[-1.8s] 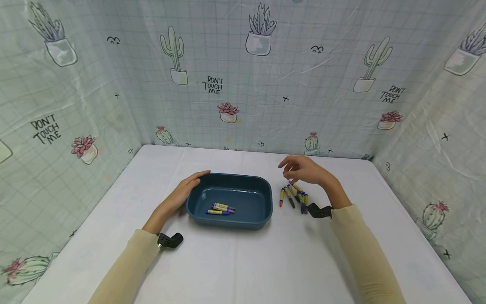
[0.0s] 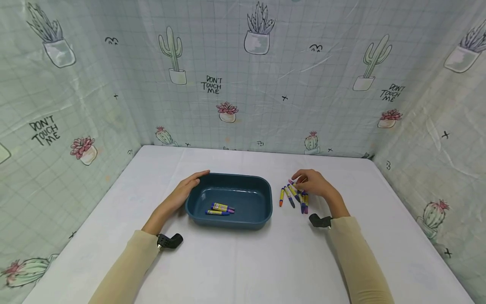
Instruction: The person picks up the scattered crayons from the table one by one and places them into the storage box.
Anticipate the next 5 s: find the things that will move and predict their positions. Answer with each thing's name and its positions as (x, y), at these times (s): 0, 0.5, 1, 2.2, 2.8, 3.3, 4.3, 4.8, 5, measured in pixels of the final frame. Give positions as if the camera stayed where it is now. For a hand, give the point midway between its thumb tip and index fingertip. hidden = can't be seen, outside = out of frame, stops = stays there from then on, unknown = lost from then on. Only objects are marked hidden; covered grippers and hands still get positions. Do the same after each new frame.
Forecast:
pink crayon with yellow wrapper: (295, 186) (295, 186) (297, 184) (300, 185) (301, 181) (297, 179) (294, 177) stops
right hand: (292, 184) (293, 185) (296, 185) (297, 183) (298, 180) (293, 178) (290, 176) stops

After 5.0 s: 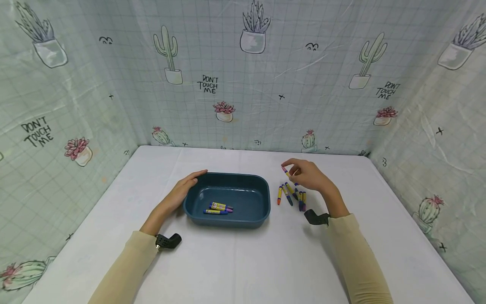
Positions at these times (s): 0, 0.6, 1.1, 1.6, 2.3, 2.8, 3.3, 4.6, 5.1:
pink crayon with yellow wrapper: (289, 175) (286, 174) (283, 175) (277, 175) (249, 174) (230, 186) (223, 196) (223, 202) (222, 203)
right hand: (285, 172) (282, 173) (280, 173) (272, 173) (244, 173) (224, 185) (215, 196) (217, 202) (217, 204)

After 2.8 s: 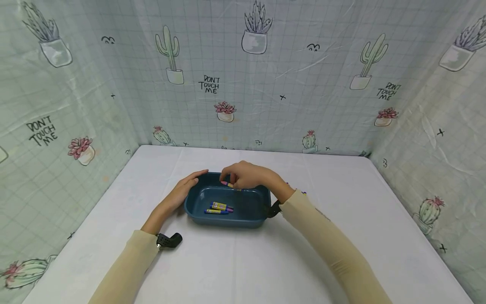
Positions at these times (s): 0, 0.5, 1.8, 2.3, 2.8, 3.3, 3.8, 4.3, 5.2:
pink crayon with yellow wrapper: (231, 186) (224, 195) (224, 201) stops
right hand: (225, 185) (216, 195) (218, 201) (218, 203) (217, 203) (219, 196) (229, 184) (256, 173) (299, 187)

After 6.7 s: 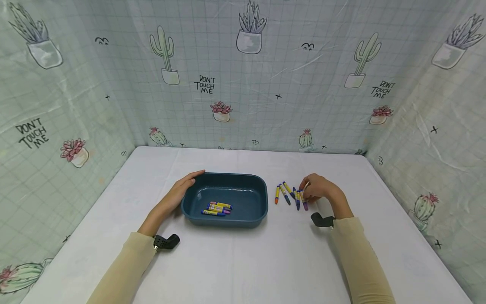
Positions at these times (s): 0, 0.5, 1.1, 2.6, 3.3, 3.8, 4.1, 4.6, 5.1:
purple crayon with yellow wrapper: (304, 198) (306, 198) (305, 198) (306, 193) (305, 191) (305, 190) (304, 189) (301, 187) (296, 186)
right hand: (300, 195) (300, 197) (301, 197) (301, 191) (301, 188) (300, 187) (299, 186) (297, 185) (292, 182)

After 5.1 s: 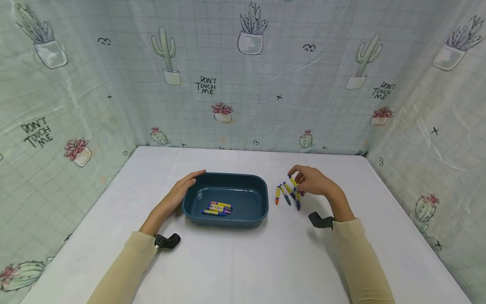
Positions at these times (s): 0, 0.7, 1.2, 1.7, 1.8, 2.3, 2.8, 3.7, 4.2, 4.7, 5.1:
purple crayon with yellow wrapper: (296, 186) (282, 180) (259, 177) (235, 186) (233, 188) (225, 196) (222, 198) stops
right hand: (292, 182) (278, 178) (254, 177) (231, 186) (229, 188) (219, 195) (216, 198) stops

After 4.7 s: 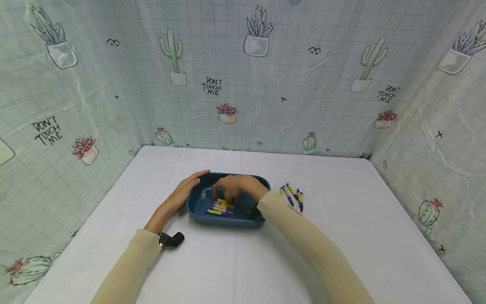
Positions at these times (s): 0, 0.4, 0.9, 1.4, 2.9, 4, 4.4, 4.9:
right hand: (219, 202) (218, 201) (219, 202) (219, 201) (274, 178) (299, 195) stops

